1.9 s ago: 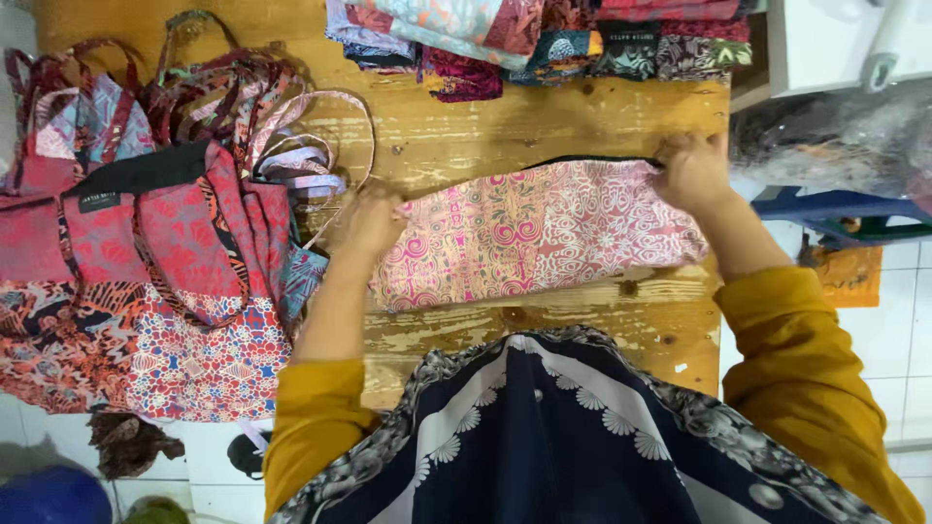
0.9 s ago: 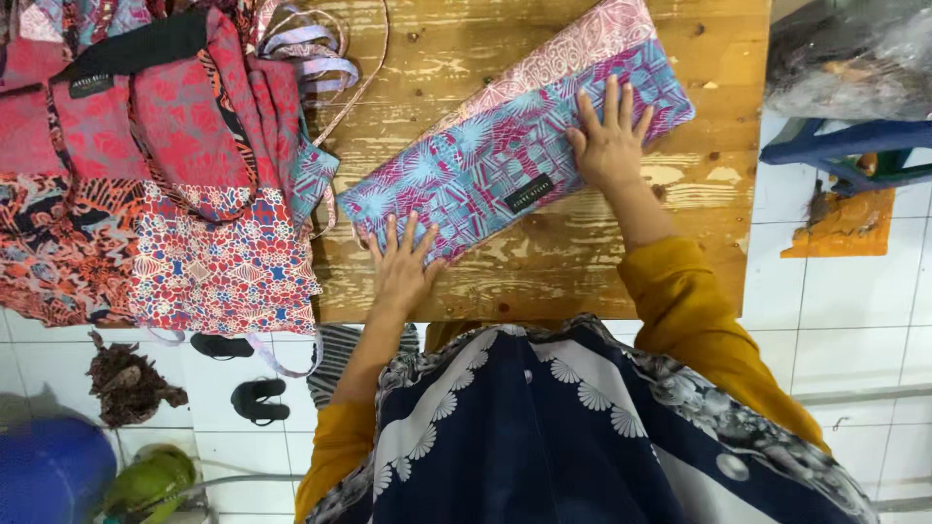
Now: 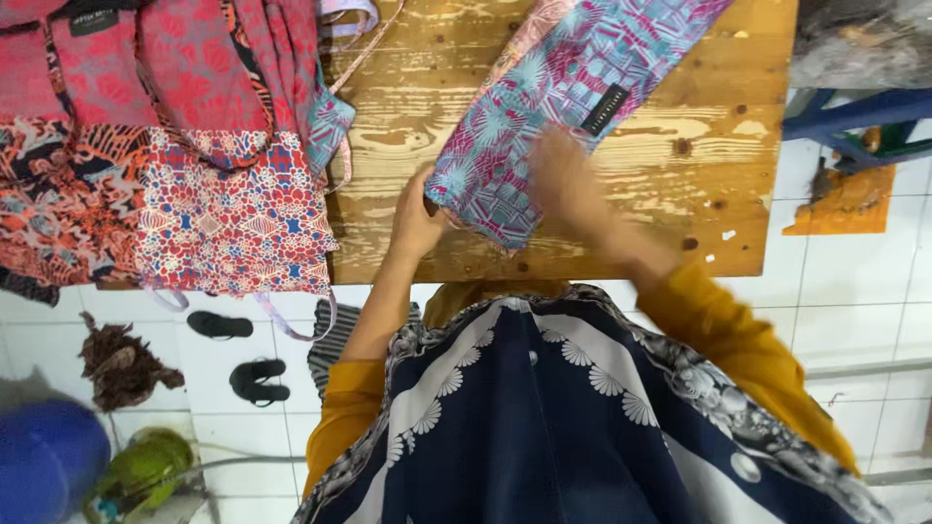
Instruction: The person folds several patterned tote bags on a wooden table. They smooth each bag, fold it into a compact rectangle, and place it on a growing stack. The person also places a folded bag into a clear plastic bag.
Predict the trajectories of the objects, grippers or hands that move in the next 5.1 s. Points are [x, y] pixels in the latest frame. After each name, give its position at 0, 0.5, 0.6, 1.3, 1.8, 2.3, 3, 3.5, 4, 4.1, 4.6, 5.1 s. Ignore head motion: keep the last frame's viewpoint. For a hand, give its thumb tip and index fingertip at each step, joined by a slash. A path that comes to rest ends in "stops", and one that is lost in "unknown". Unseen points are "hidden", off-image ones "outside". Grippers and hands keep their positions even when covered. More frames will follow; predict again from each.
blue and pink patterned tote bag: [571, 95] [587, 86] [584, 88] [573, 92] [568, 84] [582, 80] [584, 86] [570, 93] [615, 104] [564, 94] [513, 117] [519, 125]
left hand: [451, 203]/[431, 159] [449, 197]/[436, 187] [445, 196]/[432, 187] [416, 216]/[406, 197] [419, 228]/[413, 208] [448, 173]/[416, 148] [436, 202]/[420, 176] [530, 245]/[510, 212] [534, 274]/[539, 231] [522, 264]/[516, 228] [509, 251]/[477, 227] [477, 214]/[499, 203]
right hand: [534, 170]/[526, 133] [485, 260]/[486, 214] [485, 265]/[483, 222] [494, 255]/[478, 214] [499, 233]/[480, 209] [510, 251]/[495, 201] [627, 77]/[674, 25] [685, 21]/[691, 2] outside outside [585, 259]/[561, 226] [579, 188]/[558, 180]

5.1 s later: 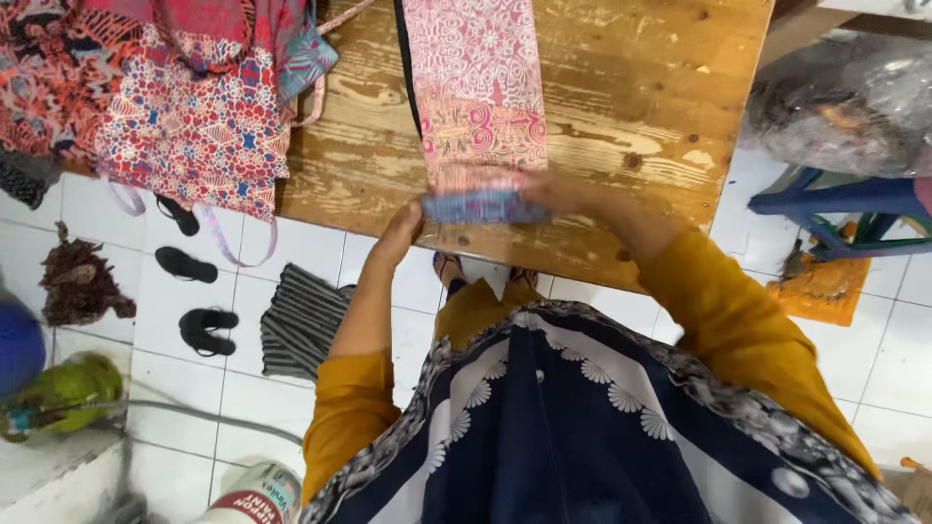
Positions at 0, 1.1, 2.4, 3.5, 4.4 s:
blue and pink patterned tote bag: [478, 124] [468, 104] [490, 109] [484, 143] [504, 187]
left hand: [422, 198]/[447, 194] [459, 207]/[459, 178] [471, 153]/[489, 75] [465, 151]/[470, 125] [452, 194]/[432, 193]
right hand: [521, 195]/[506, 185] [524, 176]/[524, 183] [510, 33]/[495, 1] [509, 102]/[503, 85] [539, 215]/[522, 194]

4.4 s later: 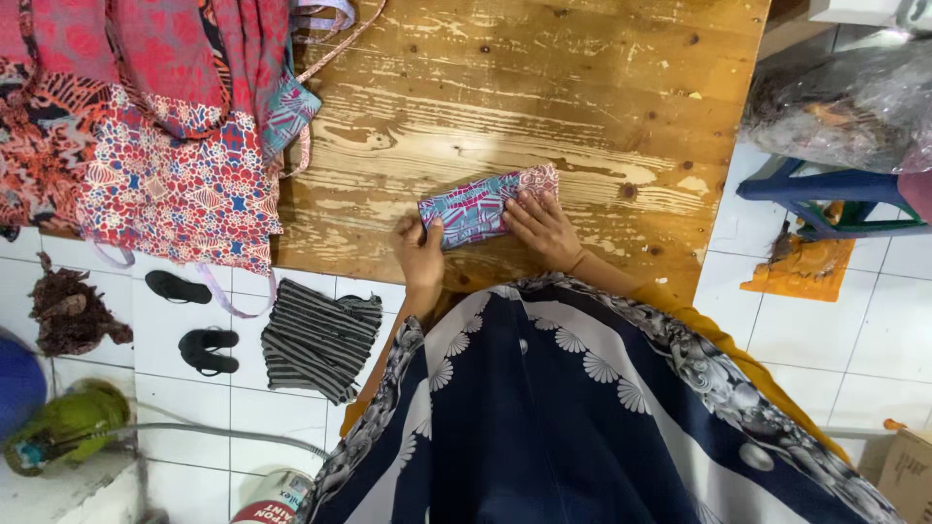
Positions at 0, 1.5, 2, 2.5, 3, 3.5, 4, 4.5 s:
blue and pink patterned tote bag: [488, 207] [492, 205] [518, 227] [515, 246] [492, 237] [505, 248] [515, 196] [512, 192]
left hand: [435, 218]/[414, 216] [466, 231]/[452, 201] [493, 259]/[482, 238] [486, 264]/[470, 243] [460, 223]/[457, 205] [468, 237]/[471, 228] [467, 172]/[478, 129] [504, 200]/[506, 165]
right hand: [525, 232]/[506, 213] [528, 161]/[507, 142] [557, 238]/[534, 208] [557, 242]/[547, 226] [541, 217]/[543, 206] [544, 253]/[547, 233] [547, 172]/[550, 164] [531, 192]/[529, 160]

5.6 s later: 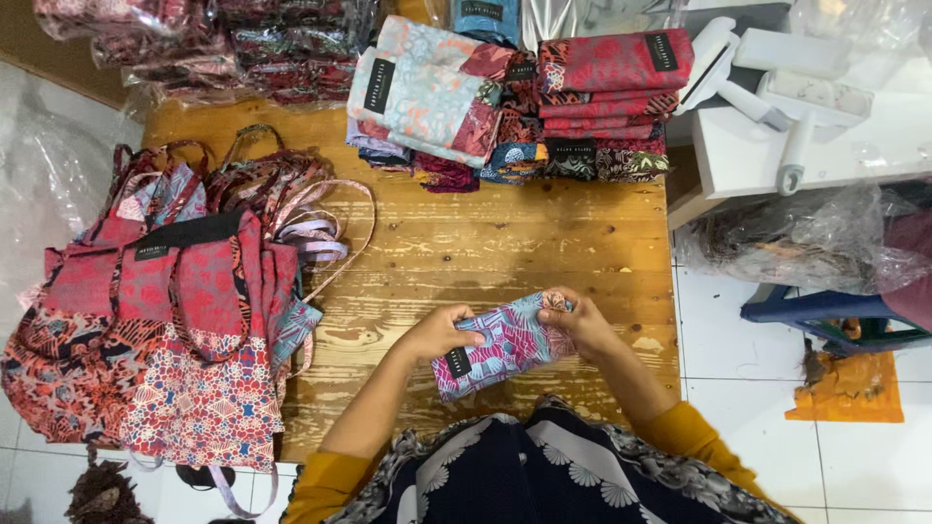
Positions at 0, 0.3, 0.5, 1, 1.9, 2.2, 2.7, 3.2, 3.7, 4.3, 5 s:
blue and pink patterned tote bag: [502, 344] [507, 303] [508, 208] [467, 63] [460, 10] [433, 110] [479, 266] [481, 304] [405, 218] [350, 129] [383, 134]
left hand: [485, 340]/[479, 331] [467, 294]/[466, 288] [450, 195]/[441, 163] [437, 44]/[438, 23] [443, 48]/[417, 12] [450, 119]/[448, 101] [418, 274]/[399, 244] [417, 290]/[415, 279] [332, 208]/[327, 196] [312, 110]/[304, 101] [265, 259]/[245, 227]
right hand: [542, 311]/[540, 295] [547, 278]/[552, 270] [568, 171]/[575, 167] [497, 29]/[506, 23] outside [488, 115]/[503, 93] [518, 279]/[526, 259] [507, 314]/[512, 291] [421, 224]/[423, 193] [349, 122]/[323, 83] [336, 224]/[321, 204]

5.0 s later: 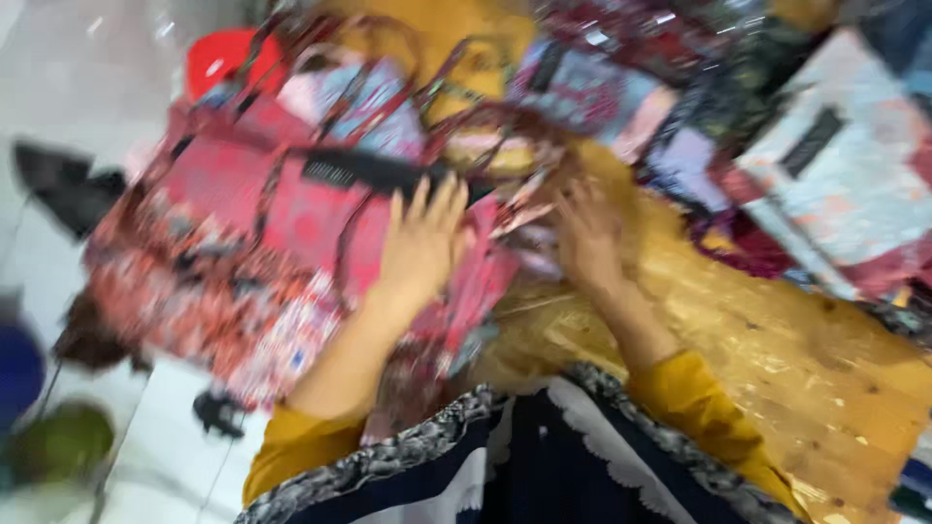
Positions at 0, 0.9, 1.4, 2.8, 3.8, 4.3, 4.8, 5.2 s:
red patchwork tote bag with black lining: [284, 255] [321, 241] [324, 244] [603, 434] [653, 476] [620, 439] [600, 425] [634, 460]
left hand: [468, 239]/[461, 186] [353, 391]/[324, 388] [300, 438]/[353, 387] outside outside outside/[524, 510] [503, 462]/[494, 436] [641, 281]/[647, 242]
right hand: [559, 227]/[558, 196] [448, 399]/[455, 393] [452, 456]/[446, 452] [628, 465]/[636, 443] outside [790, 437]/[830, 394] outside [873, 377]/[868, 372]

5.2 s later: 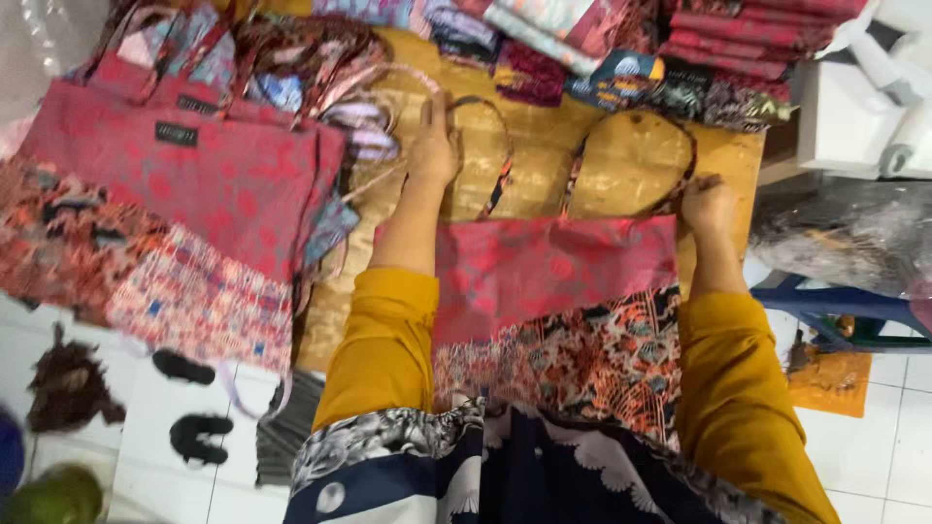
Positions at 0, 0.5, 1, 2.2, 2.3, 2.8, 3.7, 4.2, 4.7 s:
red patchwork tote bag with black lining: [532, 320] [524, 302] [516, 327] [531, 310] [533, 310] [539, 308] [508, 332] [525, 351] [512, 303]
left hand: [449, 133]/[433, 91] [395, 244]/[401, 215] [429, 323]/[414, 294] [398, 321]/[399, 300] [387, 320]/[388, 298] [401, 264]/[386, 240] [371, 437]/[351, 410] [352, 419]/[360, 396] [353, 315]/[356, 313]
right hand: [697, 172]/[695, 171] [684, 236]/[683, 239] [609, 304]/[619, 272] [630, 244]/[641, 224] [654, 229]/[658, 217] [679, 239]/[704, 222] [635, 430]/[625, 403] [667, 384]/[665, 355] [652, 274]/[650, 278]

